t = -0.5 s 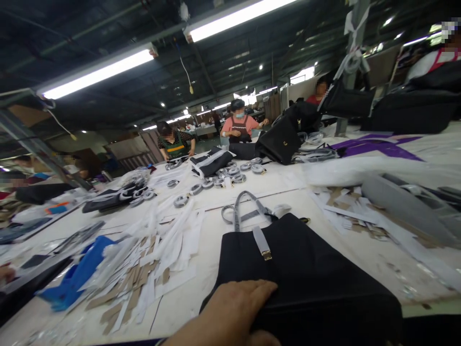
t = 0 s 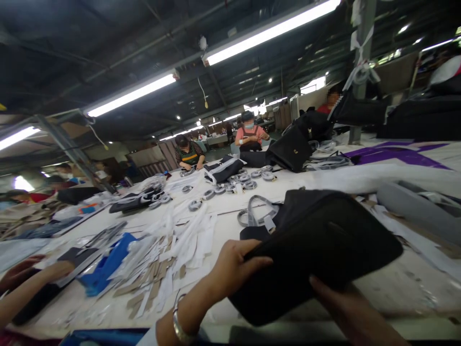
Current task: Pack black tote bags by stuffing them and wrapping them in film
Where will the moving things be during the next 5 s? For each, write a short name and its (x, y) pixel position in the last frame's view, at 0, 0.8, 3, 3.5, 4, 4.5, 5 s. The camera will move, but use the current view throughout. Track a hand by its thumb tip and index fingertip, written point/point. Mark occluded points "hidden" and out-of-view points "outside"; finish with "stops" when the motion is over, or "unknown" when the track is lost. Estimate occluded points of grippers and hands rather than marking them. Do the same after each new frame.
black tote bag: (316, 250) (297, 265) (301, 269) stops
white foam stuffing strip: hidden hidden (180, 244) (213, 212) (258, 167) (264, 230) (263, 220)
left hand: (271, 261)/(265, 265) (300, 326)/(309, 318) unknown
right hand: (307, 270)/(302, 251) (308, 276)/(284, 255) (190, 232)/(183, 235) unknown

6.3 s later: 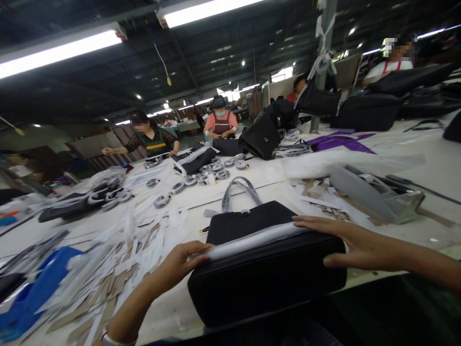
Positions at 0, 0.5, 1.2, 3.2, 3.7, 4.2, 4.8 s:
black tote bag: (265, 259) (273, 260) (267, 260) (248, 215) (256, 236) (263, 249) (258, 251)
left hand: (211, 255)/(218, 248) (200, 292)/(199, 252) (209, 259)/(205, 241) (235, 228)/(225, 205) unknown
right hand: (324, 257)/(298, 223) (323, 254)/(301, 228) (296, 229)/(292, 223) (249, 211)/(236, 194) (235, 240)/(227, 229) (242, 261)/(232, 245) (261, 214)/(255, 213)

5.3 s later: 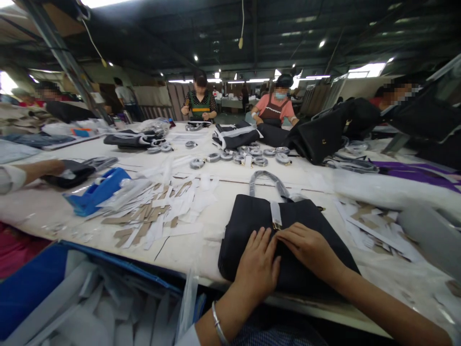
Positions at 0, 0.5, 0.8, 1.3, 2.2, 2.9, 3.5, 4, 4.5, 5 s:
left hand: (280, 259)/(278, 236) (276, 250)/(277, 229) (274, 240)/(280, 232) (275, 238)/(280, 230) (279, 242)/(289, 235) (283, 242)/(290, 233) (277, 244)/(286, 230) (276, 243)/(286, 228) (292, 251)/(293, 238) (293, 253)/(298, 248)
right hand: (282, 239)/(276, 238) (286, 243)/(276, 239) (292, 231)/(279, 227) (280, 219)/(268, 219) (283, 210)/(265, 207) (283, 210)/(266, 206) (281, 210)/(267, 207) (279, 211)/(267, 210) (292, 223)/(271, 217) (297, 239)/(272, 228)

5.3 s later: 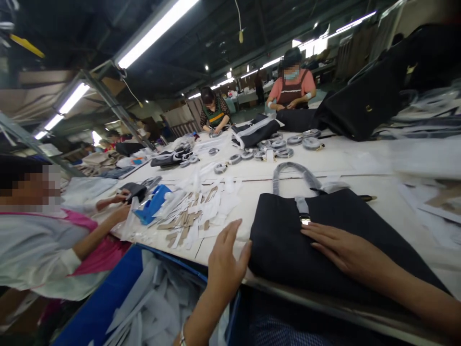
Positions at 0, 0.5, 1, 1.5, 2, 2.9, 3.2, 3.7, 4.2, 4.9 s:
long translucent film strip: (212, 270) (189, 250) (322, 230) (297, 219) (312, 228) (310, 235) (312, 235) (310, 236) (309, 235) (306, 235)
left hand: (250, 247)/(245, 225) (216, 238)/(215, 248) (307, 208)/(308, 221) (275, 235)/(277, 218) (313, 233)/(325, 222) (319, 239)/(337, 230) (320, 241)/(340, 231) (319, 242)/(342, 231) (318, 243)/(343, 231) (355, 261)/(360, 238)
right hand: (318, 243)/(302, 230) (315, 247)/(301, 233) (315, 245)/(301, 232) (315, 244)/(300, 232) (317, 244)/(305, 238) (391, 231)/(384, 225) (421, 237)/(412, 231) (418, 240)/(406, 229) (396, 235)/(404, 239) (448, 257)/(434, 269)

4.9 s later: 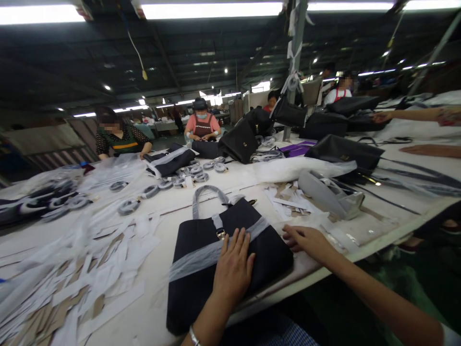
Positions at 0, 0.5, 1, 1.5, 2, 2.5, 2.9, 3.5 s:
small translucent film piece: hidden hidden (287, 214) (309, 210) (286, 200) (240, 235) (232, 239) (224, 248)
left hand: (252, 253)/(251, 234) (249, 254)/(251, 234) (249, 253)/(252, 234) (252, 254)/(252, 235) (254, 255)/(259, 236) (261, 261)/(265, 245) (211, 231)/(219, 229) (208, 251)/(206, 236)
right hand: (283, 226)/(282, 235) (277, 217)/(280, 212) (280, 231)/(273, 215) (289, 211)/(284, 214) (283, 194)/(272, 190) (246, 235)/(233, 220) (243, 234)/(232, 219) (234, 251)/(226, 230)

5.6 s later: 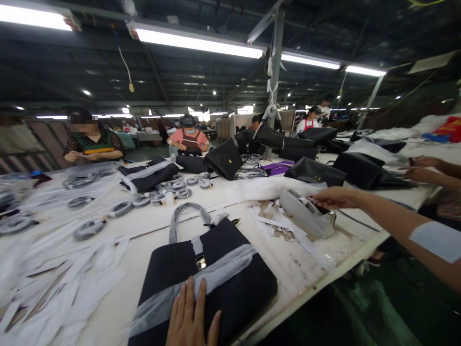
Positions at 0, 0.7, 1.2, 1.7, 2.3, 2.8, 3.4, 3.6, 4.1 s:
piece of clear tape: (311, 199) (342, 227) (348, 237) (285, 243) (149, 311) (147, 315) (165, 303) (170, 299) (171, 299)
left hand: (210, 311)/(205, 282) (210, 316)/(207, 283) (210, 309)/(203, 281) (211, 313)/(201, 286) (217, 320)/(199, 290) stops
right hand: (318, 184)/(317, 193) (346, 222)/(344, 227) (350, 232)/(348, 236) (288, 249)/(286, 244) (145, 309)/(162, 309) (148, 317)/(168, 313) (158, 314)/(164, 301) (170, 306)/(171, 292) (181, 294)/(178, 281)

